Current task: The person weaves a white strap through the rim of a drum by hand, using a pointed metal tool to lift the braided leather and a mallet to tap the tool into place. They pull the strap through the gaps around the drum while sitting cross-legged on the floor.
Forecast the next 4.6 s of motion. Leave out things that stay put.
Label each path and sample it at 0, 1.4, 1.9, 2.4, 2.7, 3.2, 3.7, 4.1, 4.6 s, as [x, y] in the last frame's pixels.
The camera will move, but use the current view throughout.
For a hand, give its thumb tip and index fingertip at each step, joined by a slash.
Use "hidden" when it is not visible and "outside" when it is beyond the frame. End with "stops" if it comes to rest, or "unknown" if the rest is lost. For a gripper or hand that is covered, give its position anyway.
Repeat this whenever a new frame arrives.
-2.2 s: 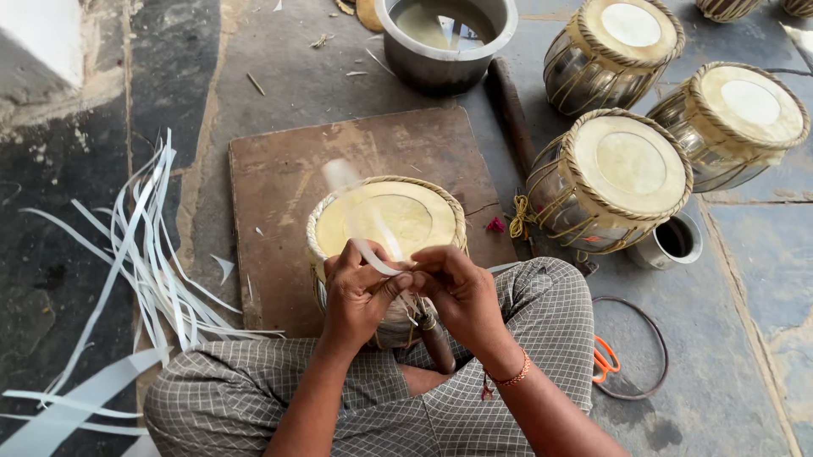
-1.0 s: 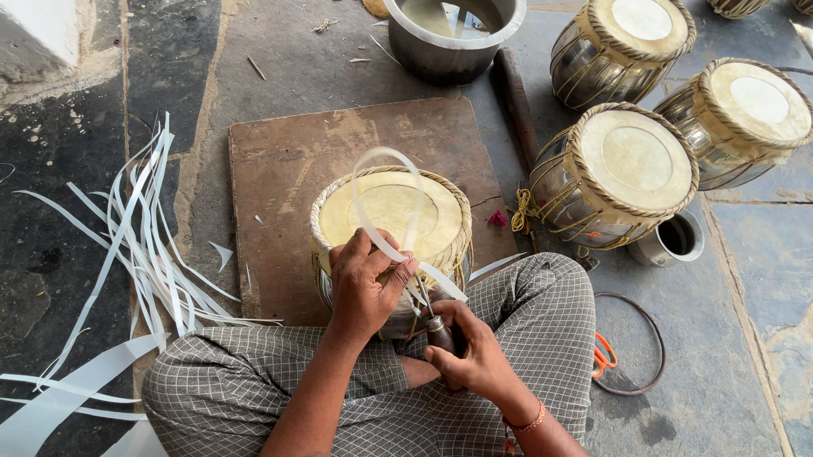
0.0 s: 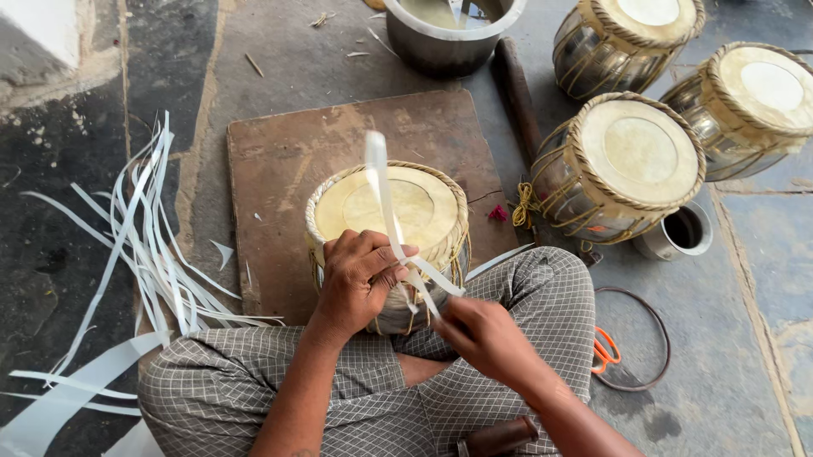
pointed metal awl with dark wooden handle: [489, 442] [488, 448] [488, 325] [490, 320] [484, 306] [454, 323] [451, 333] stops
long white lacing strap: [387, 209] [493, 333] [412, 219] [395, 200] [399, 191] [400, 204] [467, 269] [560, 304] [438, 310]
left hand: [411, 269]/[416, 245] [406, 229]/[392, 247] [421, 255]/[406, 248] [444, 272]/[410, 245] [445, 270]/[408, 246] [439, 263]/[411, 254] [432, 283]/[433, 281] [425, 275]/[423, 272] [419, 278]/[426, 269]
right hand: [438, 324]/[460, 328] outside/[484, 437] [490, 350]/[487, 304] [488, 342]/[485, 296] [482, 328]/[479, 284] [468, 312]/[438, 324] [493, 257]/[460, 299] [603, 368]/[586, 365] [430, 297]/[430, 307]

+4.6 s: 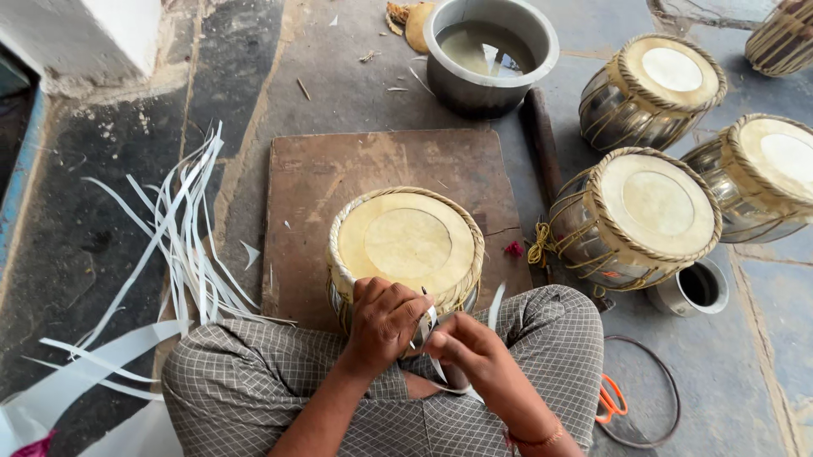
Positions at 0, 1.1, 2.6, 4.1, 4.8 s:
pointed metal awl with dark wooden handle: [450, 366] [450, 366] [432, 351] outside outside
long white lacing strap: [438, 349] [390, 272] [347, 240] [391, 274] [521, 394]
left hand: [424, 309]/[432, 301] [422, 294]/[421, 280] [419, 287]/[410, 284] [428, 305]/[437, 292] [430, 315]/[427, 306]
right hand: [433, 329]/[431, 339] [434, 319]/[420, 307] [421, 379]/[439, 356] [466, 377]/[467, 364] outside

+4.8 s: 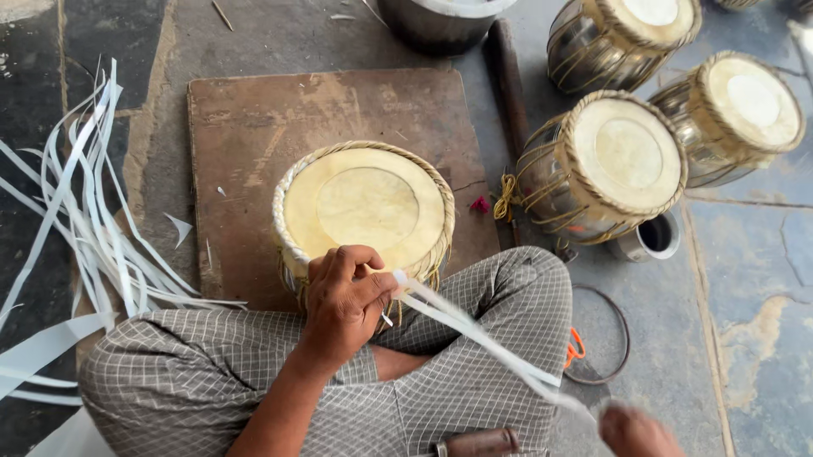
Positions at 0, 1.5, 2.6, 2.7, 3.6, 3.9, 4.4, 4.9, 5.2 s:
pointed metal awl with dark wooden handle: [470, 444] [470, 444] [439, 229] [435, 226] [355, 239] [376, 255] stops
long white lacing strap: [489, 343] [445, 337] [457, 371] [457, 371] [457, 371] [457, 371] [399, 338] [411, 360] [375, 378]
left hand: [400, 291]/[396, 283] [401, 317]/[400, 310] [368, 291]/[372, 277] [369, 293]/[373, 279] [352, 279]/[346, 276] [334, 272]/[332, 263] [371, 317]/[361, 319] [363, 308]/[354, 321] [365, 347]/[380, 358]
right hand: [597, 411]/[604, 408] [447, 369]/[457, 334] [473, 195]/[477, 170] [466, 199]/[471, 173] [348, 273]/[334, 247] [406, 270]/[418, 245] [386, 335]/[393, 310] [388, 346]/[391, 340] [387, 424]/[390, 417]

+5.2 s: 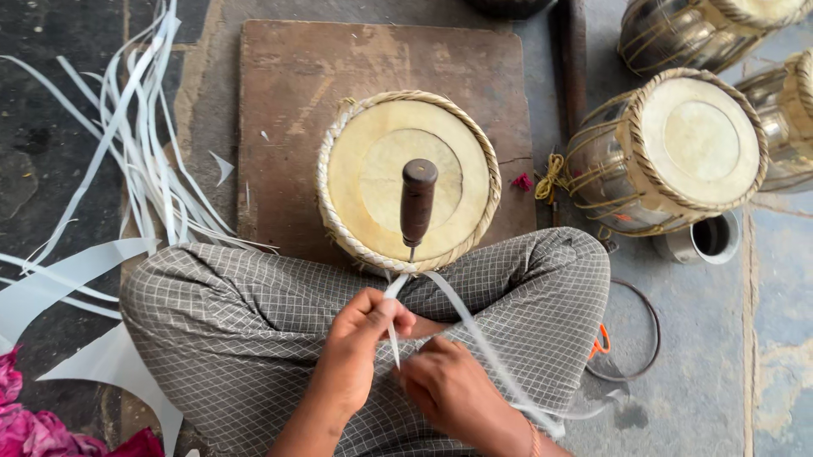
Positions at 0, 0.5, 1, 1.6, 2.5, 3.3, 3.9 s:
pointed metal awl with dark wooden handle: [417, 208] [417, 208] [417, 208] [417, 208] [386, 173] [393, 169] [408, 202]
long white lacing strap: [394, 336] [438, 332] [419, 384] [352, 377] [413, 367] [387, 379] [371, 379]
left hand: [389, 303]/[403, 316] [371, 302]/[385, 305] [427, 375]/[442, 356] [402, 316]/[400, 313] [386, 281]/[382, 276] [374, 287]/[370, 281] [375, 286]/[370, 280]
right hand: [402, 381]/[406, 375] [563, 321]/[565, 325] [464, 350]/[463, 336] [386, 336]/[384, 331] [361, 165]/[375, 142] [371, 165]/[376, 154] [385, 177]/[386, 165]

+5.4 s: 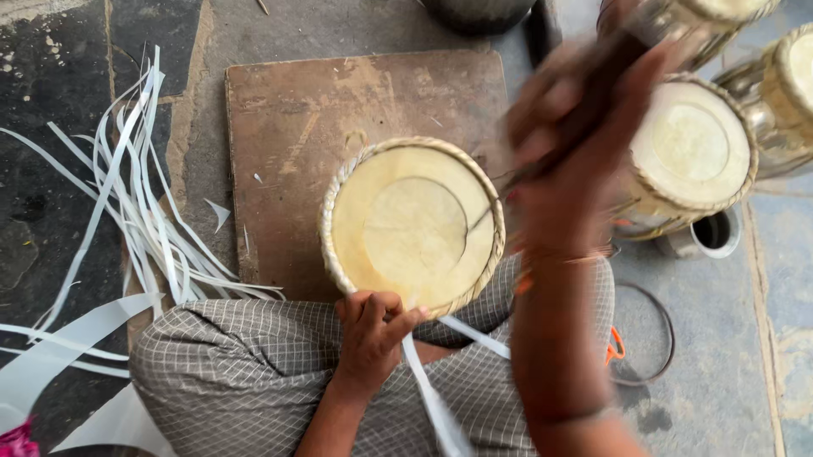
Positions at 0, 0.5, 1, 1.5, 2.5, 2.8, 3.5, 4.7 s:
steel tabla drum with cream skin and partly white braided rim: [412, 226] [405, 209] [407, 212] [401, 206] [399, 209] [402, 208] [404, 207] [384, 150]
pointed metal awl with dark wooden handle: [572, 127] [497, 448] [481, 442] stops
long white lacing strap: [429, 394] [440, 387] [563, 166] [429, 232] [466, 228] [453, 205] [450, 203] [513, 256]
left hand: [412, 311]/[429, 306] [419, 294]/[411, 280] [406, 295]/[409, 288] [409, 293]/[410, 283] [422, 298]/[416, 284] [421, 292]/[418, 282] [419, 293]/[421, 281] [393, 141]/[383, 118]
right hand: [611, 90]/[545, 99] [478, 430]/[461, 410] [651, 122]/[649, 107] [427, 288]/[436, 270] [474, 265]/[480, 260] [438, 307]/[445, 306] [442, 298]/[444, 303] [439, 431]/[435, 417]

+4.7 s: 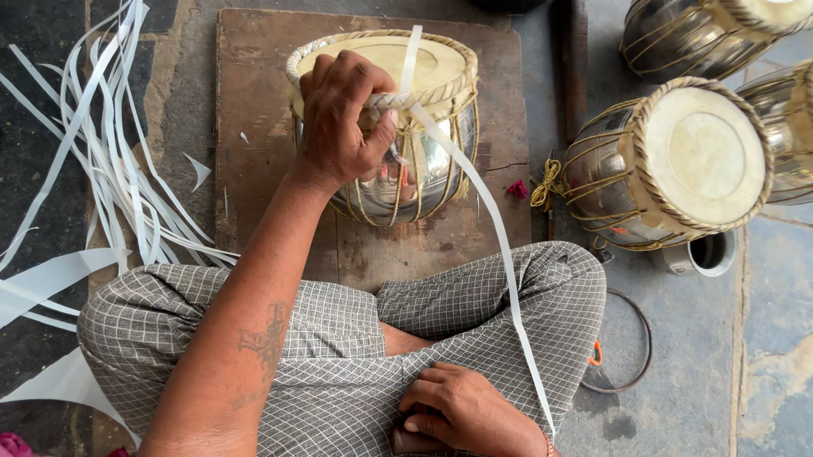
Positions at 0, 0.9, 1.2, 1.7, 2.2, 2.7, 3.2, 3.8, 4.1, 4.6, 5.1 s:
steel tabla drum with cream skin and partly white braided rim: [385, 124] [398, 126] [400, 128] [411, 130] [407, 144] [404, 183] [405, 193] [405, 181] [404, 185] [403, 181] [391, 183]
pointed metal awl with dark wooden handle: [432, 439] [432, 439] [432, 439] [432, 439] [432, 439] [432, 439] [432, 439] [545, 320] [500, 196] [404, 197] [422, 207]
long white lacing strap: [506, 254] [506, 254] [506, 254] [466, 171] [493, 231] [514, 283] [388, 254] [456, 173] stops
left hand: [395, 116]/[388, 87] [391, 130]/[384, 128] [380, 117]/[370, 120] [390, 122]/[386, 116] [407, 209]/[405, 202] [419, 269]/[403, 260] [399, 275]/[390, 271] [387, 267]/[375, 269] [395, 275]/[383, 276] [400, 255]/[392, 258] [384, 259]/[383, 261]
right hand: [408, 425]/[406, 409] [411, 417]/[407, 403] [414, 418]/[410, 404] [465, 202]/[477, 186] [457, 265]/[468, 266] [428, 292]/[422, 264] outside [502, 336]/[510, 281] [542, 161]/[560, 148] [388, 209]/[403, 174] [425, 238]/[444, 182]

